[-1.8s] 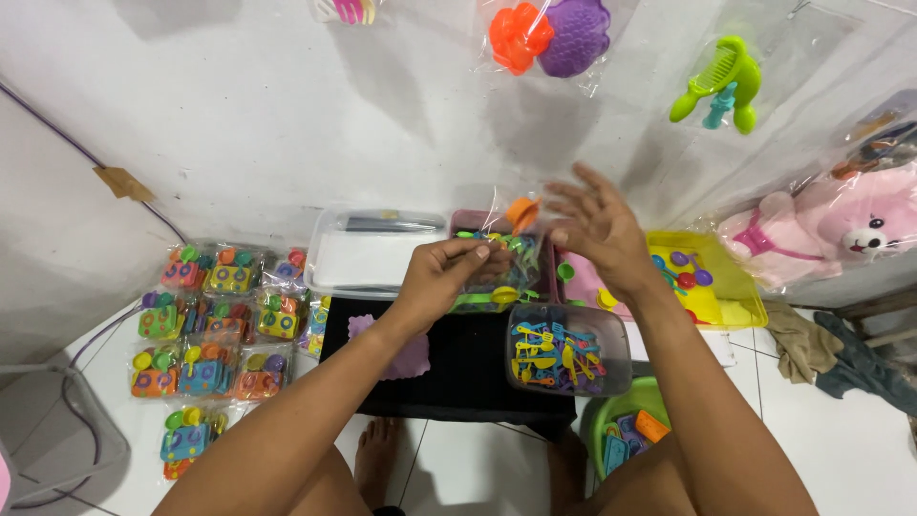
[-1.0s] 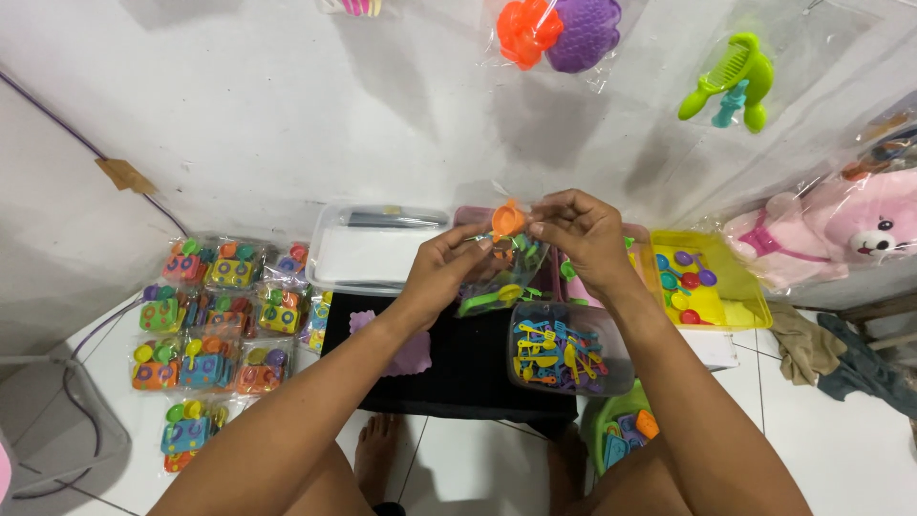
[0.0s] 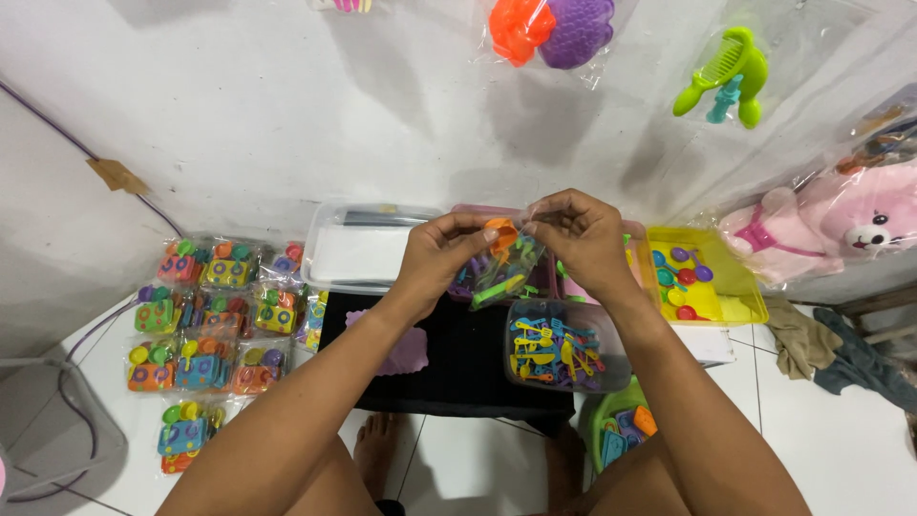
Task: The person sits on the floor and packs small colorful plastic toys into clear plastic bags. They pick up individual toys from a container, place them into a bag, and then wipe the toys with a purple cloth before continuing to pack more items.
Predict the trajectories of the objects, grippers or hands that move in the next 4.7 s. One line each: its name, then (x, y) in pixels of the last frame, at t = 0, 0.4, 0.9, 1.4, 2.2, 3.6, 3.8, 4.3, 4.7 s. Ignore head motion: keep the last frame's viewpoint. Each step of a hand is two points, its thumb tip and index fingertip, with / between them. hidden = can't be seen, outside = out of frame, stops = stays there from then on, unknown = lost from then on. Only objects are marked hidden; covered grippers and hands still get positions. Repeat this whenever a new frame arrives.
clear plastic bag with green toy stove set: (503, 264) (491, 259) (499, 257) (519, 254) (523, 263) (506, 259) (508, 259) stops
small orange toy pot: (500, 231) (491, 233) (482, 271) (504, 265) (502, 246) (487, 254) (490, 250) (496, 252) (498, 251)
left hand: (498, 233)/(492, 215) (483, 218)/(484, 207) (480, 206)/(482, 191) (525, 306)/(509, 225) (519, 252)/(517, 228) (494, 229)/(492, 224) (491, 226)/(488, 221) (489, 228)/(476, 213) (498, 238)/(488, 212)
right hand: (525, 226)/(532, 208) (522, 233)/(529, 210) (528, 221)/(535, 201) (562, 201)/(579, 186) (547, 243)/(548, 236) (546, 240)/(552, 216) (548, 237)/(561, 210) (554, 236)/(573, 225) (551, 236)/(560, 216)

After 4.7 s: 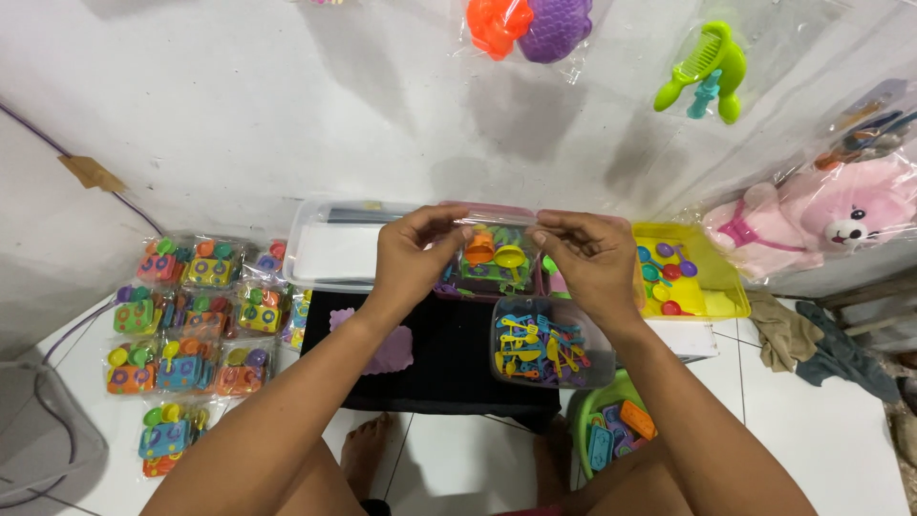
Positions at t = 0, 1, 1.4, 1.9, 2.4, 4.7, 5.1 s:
clear plastic bag with green toy stove set: (496, 257) (509, 273) (520, 261) (502, 233) (494, 210) (243, 369) (239, 369)
small orange toy pot: (479, 248) (486, 265) (502, 246) (482, 217) (476, 189) (235, 357) (236, 356)
left hand: (478, 235)/(469, 209) (483, 241)/(478, 220) (517, 275)/(512, 243) (501, 247)/(490, 215) (487, 239)/(477, 215) (229, 383)/(210, 370) (269, 333)/(268, 321)
right hand: (532, 233)/(540, 212) (535, 237)/(540, 224) (569, 214)/(575, 202) (519, 265)/(524, 233) (509, 244)/(516, 220) (529, 238)/(523, 248) (481, 257)/(468, 255)

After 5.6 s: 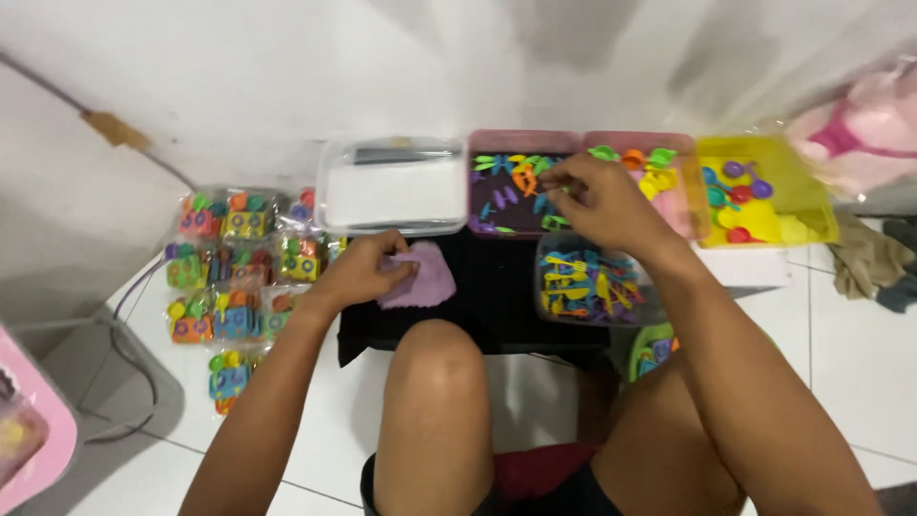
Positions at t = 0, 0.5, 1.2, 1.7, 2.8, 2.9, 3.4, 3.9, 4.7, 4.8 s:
purple cloth: (417, 277) (570, 224) (648, 186) (558, 196) (611, 168) (574, 146) (530, 150) (520, 133) (530, 136) (526, 138)
purple toy stove: hidden hidden (757, 394) (702, 393) (707, 151) (678, 136) (585, 121) (583, 123) (582, 142) (581, 144)
left hand: (416, 267)/(404, 260) (589, 175)/(611, 149) (682, 186)/(679, 182) (561, 238)/(577, 215) (599, 110)/(694, 123) (569, 111)/(623, 109) (513, 112)/(564, 96) (487, 125)/(516, 129) (539, 132)/(554, 131) (534, 138)/(551, 137)
right hand: (550, 199)/(544, 180) (637, 187)/(634, 116) (830, 262)/(823, 266) (676, 381)/(681, 369) (631, 204)/(634, 172) (626, 164)/(626, 158) (563, 161)/(552, 136) (567, 151)/(568, 111) (577, 176)/(553, 151) (588, 169)/(554, 152)

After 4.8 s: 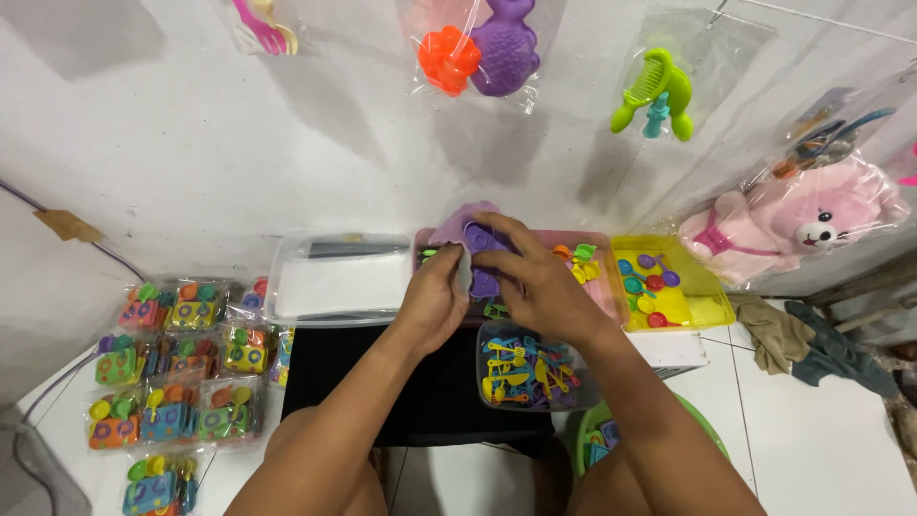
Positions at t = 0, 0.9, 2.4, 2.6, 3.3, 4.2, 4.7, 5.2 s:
purple cloth: (460, 241) (474, 249) (484, 271) (488, 276) (488, 266) (503, 255) (506, 249) (554, 222)
purple toy stove: (484, 258) (496, 236) (504, 244) (502, 248) (484, 230) (464, 233) (449, 221) (424, 225)
left hand: (461, 244)/(474, 244) (493, 265)/(499, 244) (482, 253)/(483, 236) (497, 266)/(484, 235) (474, 261)/(466, 226) (458, 227)/(453, 233) (440, 218)/(441, 227) (415, 215)/(414, 224)
right hand: (497, 274)/(466, 262) (528, 217)/(488, 224) (522, 233)/(502, 249) (513, 235)/(494, 254) (536, 214)/(520, 207) (520, 239)/(522, 228) (549, 235)/(558, 235) (577, 226)/(593, 221)

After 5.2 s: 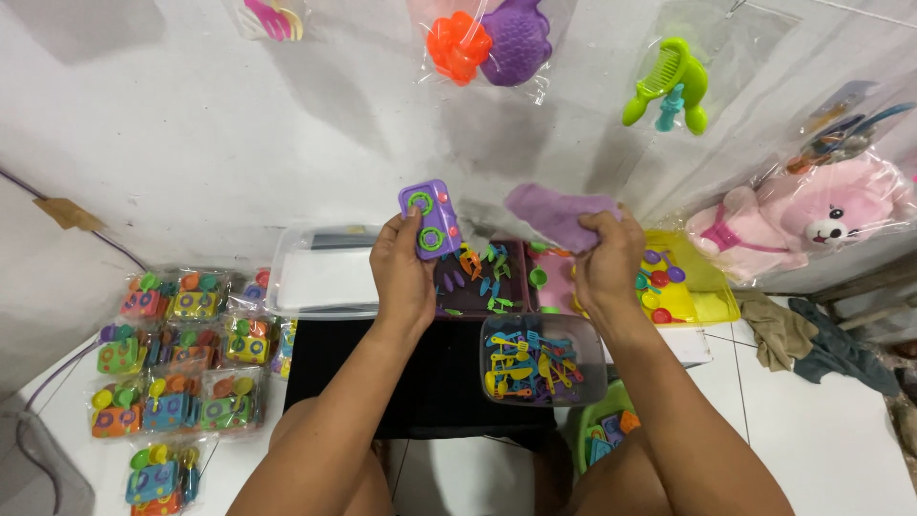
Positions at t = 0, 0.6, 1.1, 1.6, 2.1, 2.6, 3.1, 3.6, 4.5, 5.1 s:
purple cloth: (559, 216) (477, 235) (519, 273) (534, 260) (461, 261) (464, 272) (459, 270) (473, 248) (459, 255) (449, 260)
purple toy stove: (428, 219) (464, 239) (461, 248) (466, 270) (445, 268) (448, 264) (452, 258) (461, 271) (446, 260) (438, 256)
left hand: (418, 209)/(417, 218) (457, 232)/(466, 232) (439, 231)/(451, 230) (453, 249)/(466, 249) (434, 248)/(444, 248) (437, 244)/(447, 248) (435, 237)/(445, 239) (447, 243)/(455, 237) (412, 224)/(452, 227) (419, 235)/(432, 235)
right hand: (582, 220)/(599, 215) (504, 274)/(463, 236) (528, 242)/(521, 245) (549, 245)/(530, 234) (482, 304)/(446, 279) (471, 304)/(451, 296) (484, 298)/(449, 282) (498, 276)/(470, 236) (478, 287)/(442, 257) (475, 287)/(448, 244)

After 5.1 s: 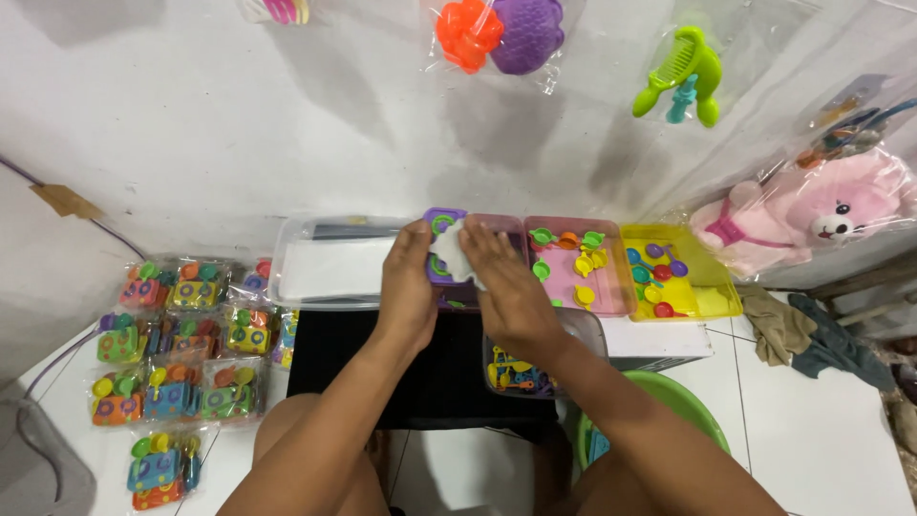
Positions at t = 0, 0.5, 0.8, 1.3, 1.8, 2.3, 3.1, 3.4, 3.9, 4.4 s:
purple cloth: (457, 251) (514, 256) (487, 264) (499, 261) (485, 249) (483, 245) (476, 252) (468, 251) (469, 258) (487, 270)
purple toy stove: (444, 247) (470, 259) (465, 241) (468, 256) (464, 266) (457, 263) (455, 264) (451, 268) (454, 263) (456, 258)
left hand: (425, 225)/(439, 226) (460, 237)/(466, 235) (474, 245)/(476, 237) (485, 250)/(487, 243) (495, 260)/(490, 242) (478, 262)/(483, 268) (476, 257)/(485, 249) (473, 260)/(481, 251) (467, 278)/(470, 274) (475, 264)/(469, 278)
right hand: (482, 278)/(456, 234) (525, 240)/(498, 238) (513, 257)/(484, 227) (520, 255)/(492, 229) (508, 265)/(483, 228) (502, 270)/(473, 240) (506, 272)/(463, 247) (495, 280)/(460, 261) (491, 286)/(458, 268) (513, 272)/(476, 248)

